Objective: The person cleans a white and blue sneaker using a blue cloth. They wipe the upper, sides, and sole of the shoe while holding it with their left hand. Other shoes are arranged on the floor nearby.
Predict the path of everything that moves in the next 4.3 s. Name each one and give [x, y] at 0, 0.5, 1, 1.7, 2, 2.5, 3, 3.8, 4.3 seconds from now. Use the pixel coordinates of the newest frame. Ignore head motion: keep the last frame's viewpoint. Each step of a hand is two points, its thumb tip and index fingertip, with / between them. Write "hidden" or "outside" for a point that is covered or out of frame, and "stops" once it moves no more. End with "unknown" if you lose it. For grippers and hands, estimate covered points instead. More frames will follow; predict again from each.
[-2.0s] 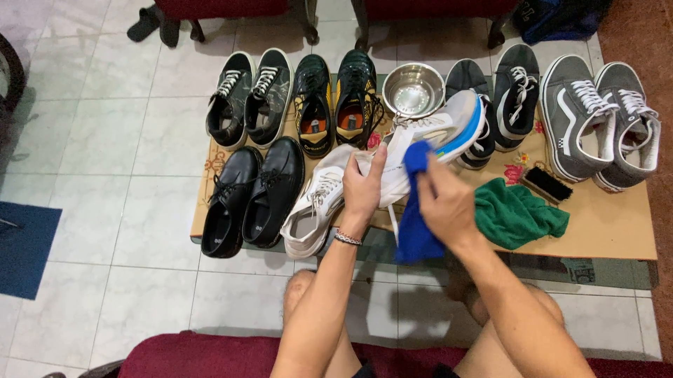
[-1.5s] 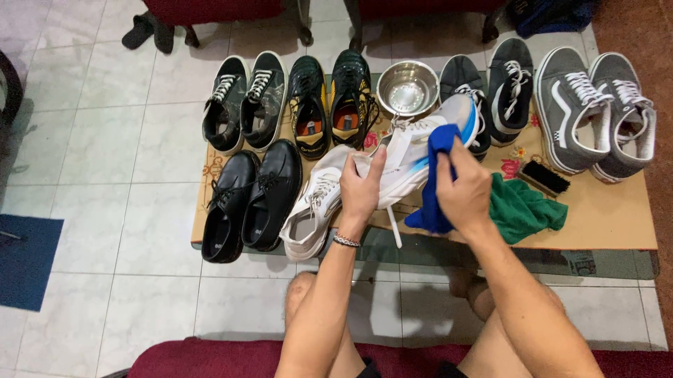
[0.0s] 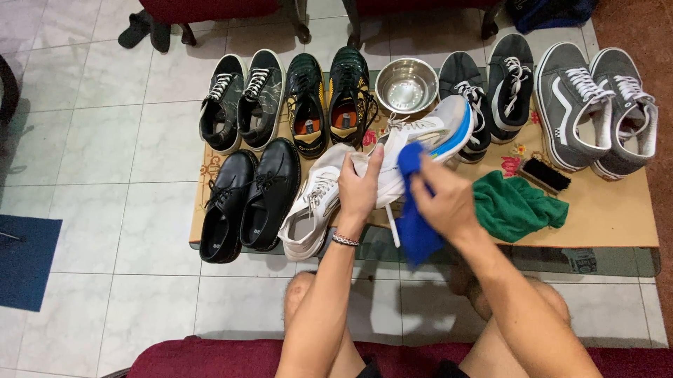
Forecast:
blue cloth: [415, 208] [421, 182] [403, 179] [418, 175] [414, 198] [419, 188] [424, 168] [426, 184] [442, 153]
right hand: [415, 176]/[412, 160] [416, 170]/[416, 158] [403, 190]/[400, 175] [420, 168]/[420, 152] [415, 175]/[414, 160] [423, 166]/[420, 150] [425, 167]/[426, 151] [433, 158]/[431, 141] [444, 160]/[447, 142]

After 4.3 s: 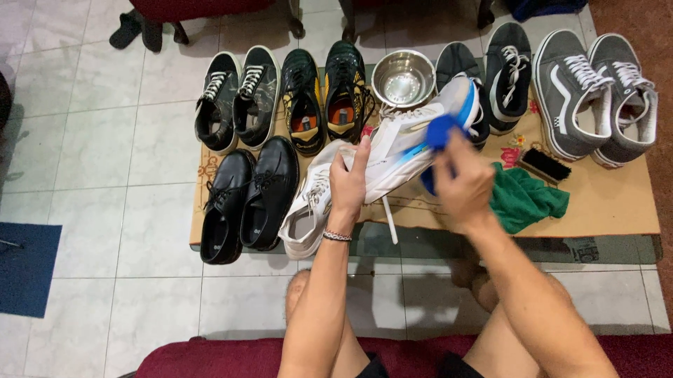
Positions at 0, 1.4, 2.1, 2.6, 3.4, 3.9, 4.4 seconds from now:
white and blue sneaker: [412, 136] [435, 153] [441, 136] [439, 141] [425, 135] [441, 134] [432, 133]
blue cloth: [440, 147] [491, 170] [481, 173] [481, 174] [445, 148] [435, 141] [422, 179]
left hand: [369, 142]/[365, 155] [381, 147]/[383, 159] [412, 175]/[387, 125] [429, 194]/[396, 127] [397, 149]/[373, 133] [414, 149]/[387, 133] [405, 152]/[374, 131]
right hand: [442, 154]/[445, 135] [507, 112]/[497, 112] [514, 104]/[488, 102] [502, 117]/[484, 121] [449, 134]/[449, 118] [420, 153]/[417, 137] [423, 155]/[419, 152]

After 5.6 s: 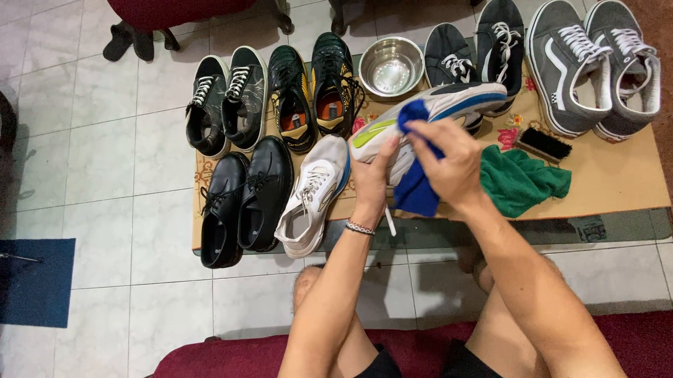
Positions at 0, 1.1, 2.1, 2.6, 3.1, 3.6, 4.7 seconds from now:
blue cloth: [415, 166] [427, 151] [427, 129] [430, 154] [422, 122] [427, 153] [417, 162]
right hand: [408, 135]/[406, 126] [421, 137]/[427, 127] [415, 144]/[419, 128] [434, 124]/[432, 113] [417, 134]/[413, 126] [429, 125]/[427, 115] [419, 128]/[414, 122]

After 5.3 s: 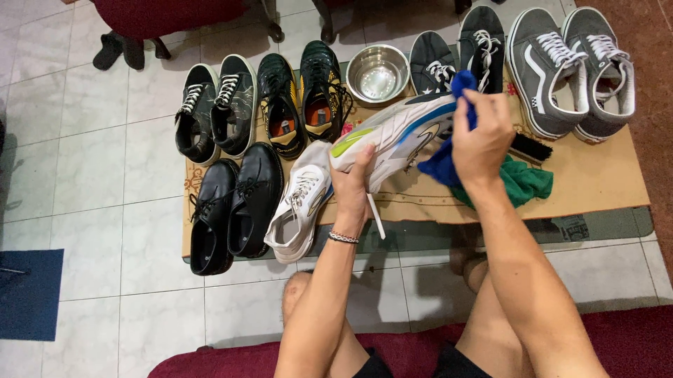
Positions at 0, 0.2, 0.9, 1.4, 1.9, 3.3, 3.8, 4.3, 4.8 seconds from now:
blue cloth: [449, 136] [445, 133] [427, 137] [438, 142] [422, 133] [426, 158] [407, 147] [406, 175] [396, 168]
left hand: [377, 141]/[351, 130] [387, 143]/[357, 128] [378, 142]/[350, 128] [383, 148]/[348, 128] [389, 150]/[351, 130] [394, 146]/[361, 131] [396, 142]/[363, 132] [390, 146]/[363, 143] [384, 139]/[364, 141]
right hand: [462, 102]/[462, 94] [448, 105]/[448, 97] [425, 116]/[425, 111] [453, 99]/[454, 95] [417, 120]/[416, 114] [422, 121]/[428, 117] [399, 141]/[402, 137] [397, 137]/[401, 134] [385, 156]/[387, 152]

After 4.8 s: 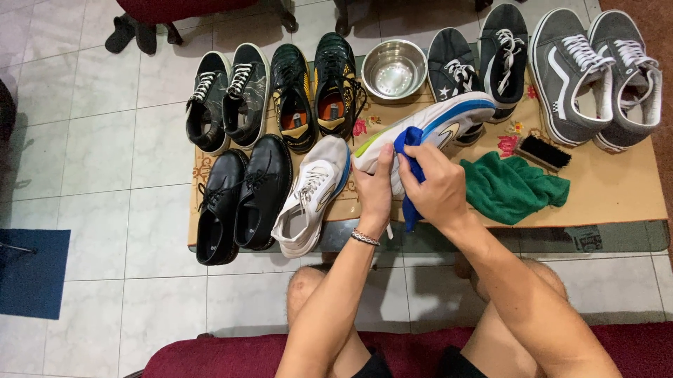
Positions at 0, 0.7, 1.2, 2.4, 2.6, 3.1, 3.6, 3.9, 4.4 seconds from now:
blue cloth: [410, 168] [432, 165] [420, 181] [454, 165] [449, 169] [419, 140] [408, 163] [403, 152] [405, 182]
left hand: [400, 138]/[378, 139] [415, 149]/[380, 136] [404, 136]/[379, 131] [396, 140]/[372, 132] [391, 139]/[371, 133] [390, 139]/[373, 133] [382, 135]/[369, 133] [377, 133]/[374, 135] [382, 137]/[376, 140]
right hand: [399, 156]/[402, 151] [431, 127]/[431, 126] [417, 147]/[417, 149] [473, 120]/[466, 122] [454, 126]/[454, 121] [409, 150]/[406, 138] [398, 158]/[393, 146] [396, 162]/[395, 156] [395, 161]/[394, 158]

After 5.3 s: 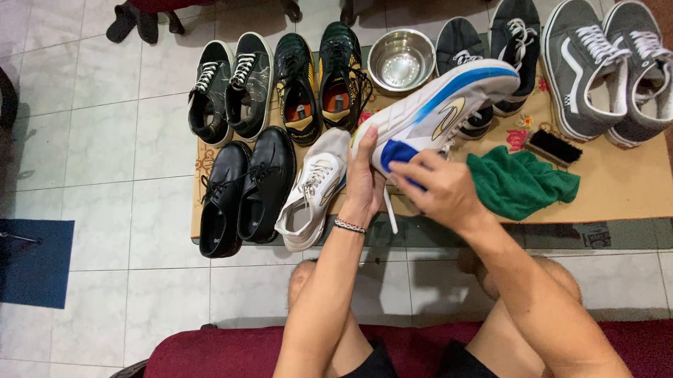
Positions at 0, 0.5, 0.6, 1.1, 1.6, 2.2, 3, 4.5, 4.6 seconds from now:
white and blue sneaker: [431, 113] [431, 115] [433, 117] [417, 104] [416, 116] [412, 117] [419, 117] [438, 116] [436, 111]
blue cloth: [400, 161] [426, 173] [393, 165] [436, 183] [441, 168] [438, 167] [436, 168] [437, 163] [454, 161]
left hand: [375, 127]/[373, 123] [378, 125]/[373, 125] [380, 126]/[375, 122] [415, 161]/[364, 102] [426, 170]/[385, 109] [428, 172]/[381, 111] [426, 170]/[379, 114] [373, 134]/[386, 122] [368, 133]/[382, 120]
right hand: [397, 175]/[391, 169] [416, 148]/[415, 145] [391, 183]/[387, 179] [420, 152]/[422, 151] [454, 123]/[451, 117] [452, 125]/[452, 125] [452, 125]/[453, 127] [440, 141]/[442, 139] [481, 115]/[481, 114]

